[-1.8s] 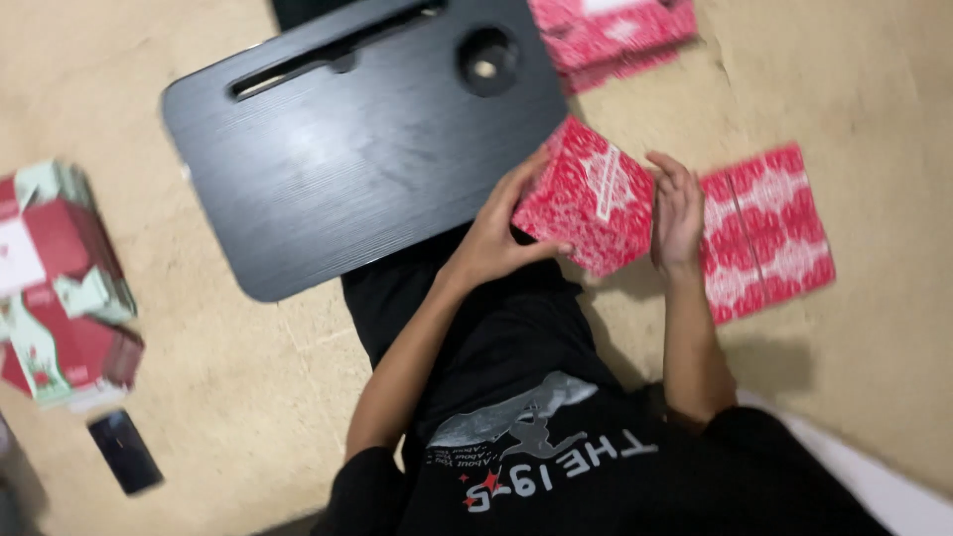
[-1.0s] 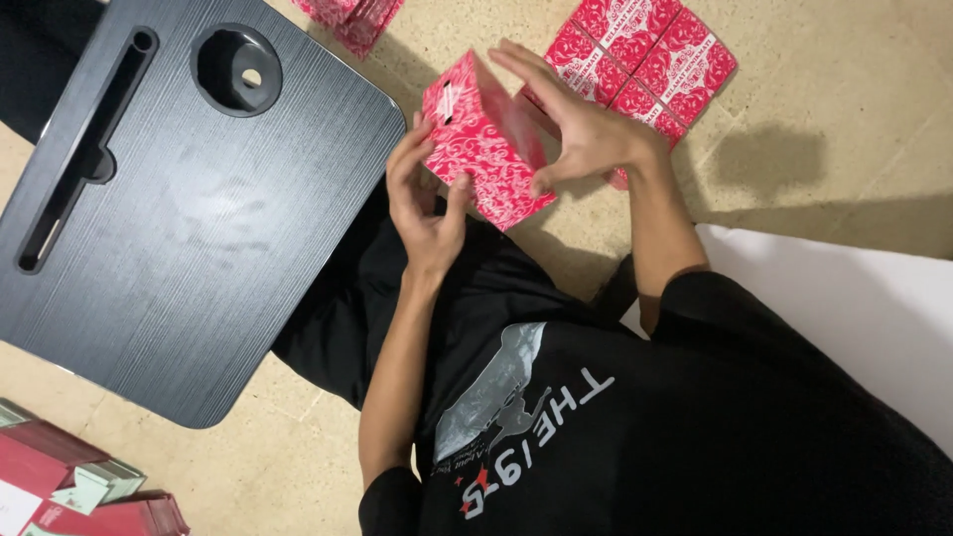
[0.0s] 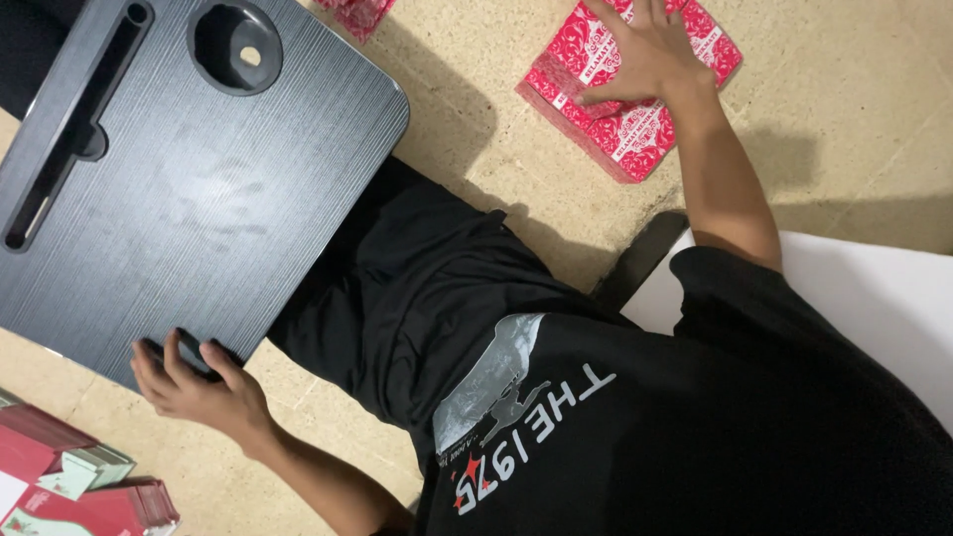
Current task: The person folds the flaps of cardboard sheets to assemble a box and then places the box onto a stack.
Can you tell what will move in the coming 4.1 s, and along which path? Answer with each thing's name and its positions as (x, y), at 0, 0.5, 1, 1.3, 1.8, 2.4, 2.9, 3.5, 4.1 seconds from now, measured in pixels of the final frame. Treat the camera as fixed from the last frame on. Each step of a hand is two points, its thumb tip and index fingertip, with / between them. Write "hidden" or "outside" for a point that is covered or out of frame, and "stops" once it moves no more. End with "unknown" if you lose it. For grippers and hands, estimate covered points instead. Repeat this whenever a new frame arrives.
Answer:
assembled pink patterned box: (596, 64) (572, 86) (561, 91) (558, 90) (556, 93) (103, 533) stops
flat die-cut cardboard sheet with pink print: (354, 7) (354, 7) (354, 7) (354, 7) (354, 7) (354, 7) outside outside hidden
left hand: (200, 344)/(173, 333) (176, 343)/(156, 332) (175, 344)/(156, 331) (174, 344)/(156, 331) (173, 345)/(156, 331) (173, 343)/(158, 329) (152, 293)/(136, 271) (112, 315)/(96, 292) (113, 320)/(93, 295)
right hand: (574, 105)/outside (562, 125)/(578, 17) (561, 126)/(575, 21) (558, 127)/(573, 20) (560, 128)/(573, 23) (509, 80)/outside unknown

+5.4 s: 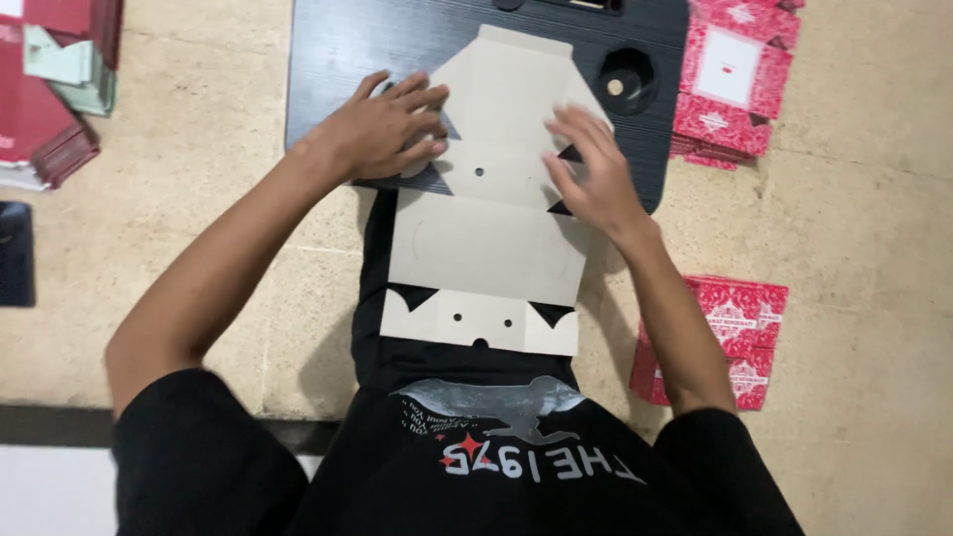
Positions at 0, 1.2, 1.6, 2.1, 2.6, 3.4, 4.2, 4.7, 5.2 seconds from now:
flat die-cut cardboard sheet with pink print: (488, 194) (487, 180) stops
left hand: (442, 148)/(437, 137) (506, 90)/(501, 37) (508, 89)/(499, 34) (504, 95)/(517, 26) (514, 88)/(504, 24) (498, 83)/(484, 15) (493, 84)/(481, 31) (564, 93)/(558, 25) (488, 70)/(467, 5)
right hand: (543, 160)/(547, 125) (517, 59)/outside (521, 65)/(512, 3) (510, 49)/(505, 24) (545, 63)/(530, 35) (537, 66)/(533, 34) (549, 70)/(548, 26) (542, 66)/(557, 23) (549, 64)/(555, 30)

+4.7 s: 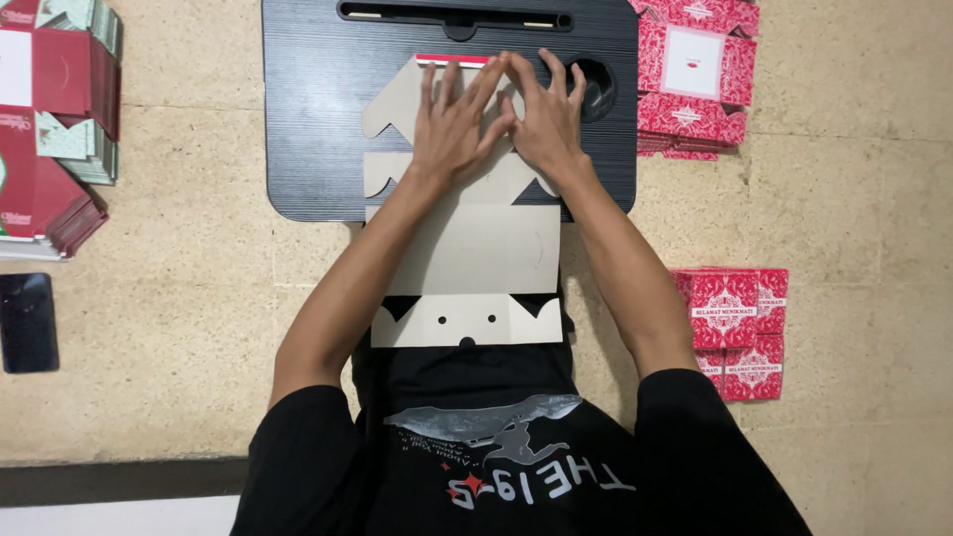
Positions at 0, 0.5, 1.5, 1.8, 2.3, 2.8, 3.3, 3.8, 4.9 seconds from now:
left hand: (517, 119)/(503, 58) (443, 106)/(417, 49) (480, 119)/(476, 99) (501, 140)/(502, 114) (499, 138)/(502, 116) (477, 114)/(484, 84) (479, 119)/(490, 83) (475, 120)/(488, 82) (483, 120)/(485, 73)
right hand: (494, 97)/(504, 56) (501, 93)/(502, 63) (552, 85)/(537, 83) (553, 84)/(538, 82) (579, 76)/(558, 72) (506, 110)/(493, 83) (504, 57)/(526, 18) (503, 73)/(529, 14) (504, 60)/(539, 9)

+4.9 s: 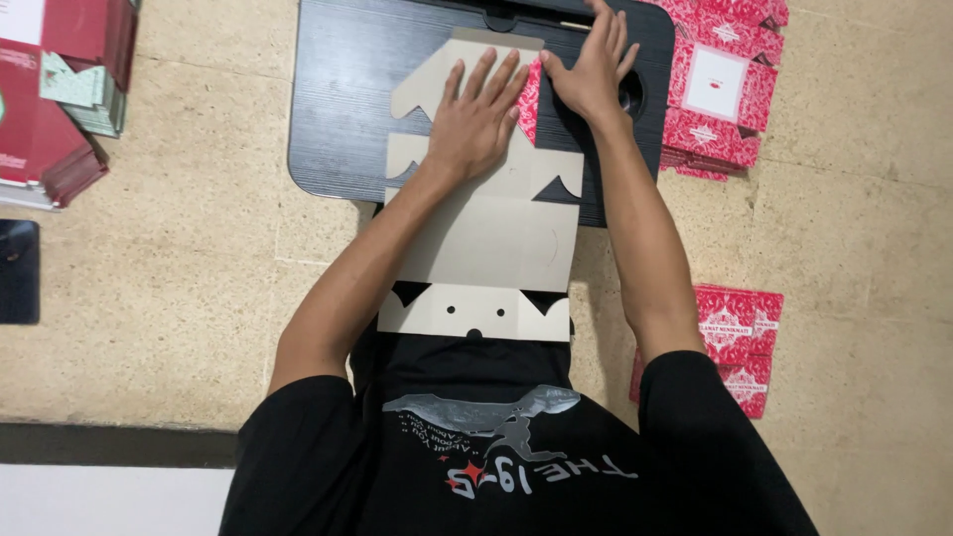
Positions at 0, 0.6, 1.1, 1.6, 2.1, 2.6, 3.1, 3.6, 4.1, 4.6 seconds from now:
left hand: (522, 110)/(529, 63) (523, 107)/(530, 63) (522, 103)/(535, 60) (521, 102)/(535, 58) (523, 104)/(537, 60) (522, 102)/(535, 59) (522, 102)/(535, 60) (520, 101)/(531, 56) (474, 60)/(488, 14) (501, 77)/(508, 57)
right hand: (545, 53)/(588, 6) (524, 140)/(556, 53) (538, 49)/(584, 2) (536, 120)/(560, 60) (546, 43)/(578, 8) (532, 130)/(564, 71) (539, 51)/(578, 7) (530, 146)/(570, 64) (508, 170)/(500, 162) (476, 123)/(498, 70)

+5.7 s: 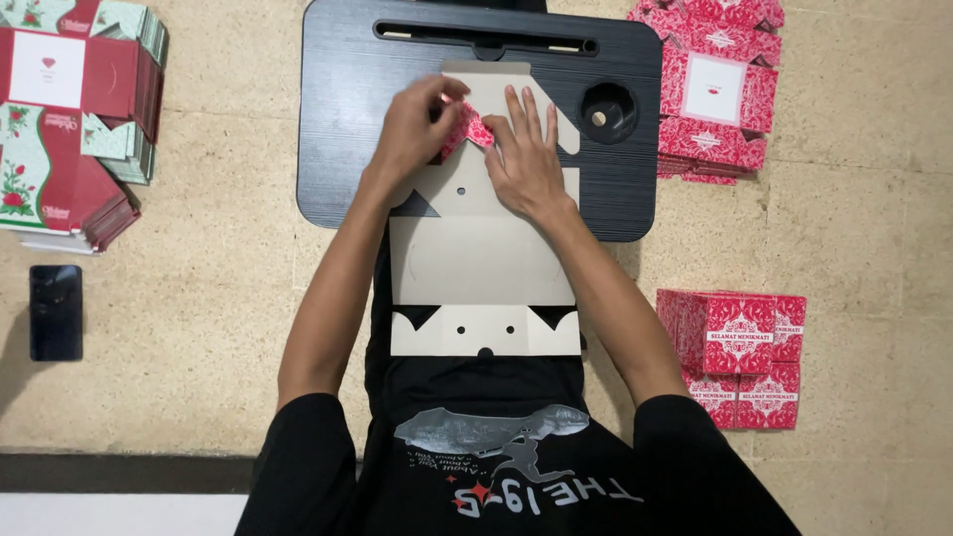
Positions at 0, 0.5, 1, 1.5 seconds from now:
left hand: (463, 104)/(467, 97) (459, 118)/(465, 101) (464, 132)/(454, 90) (465, 141)/(451, 88)

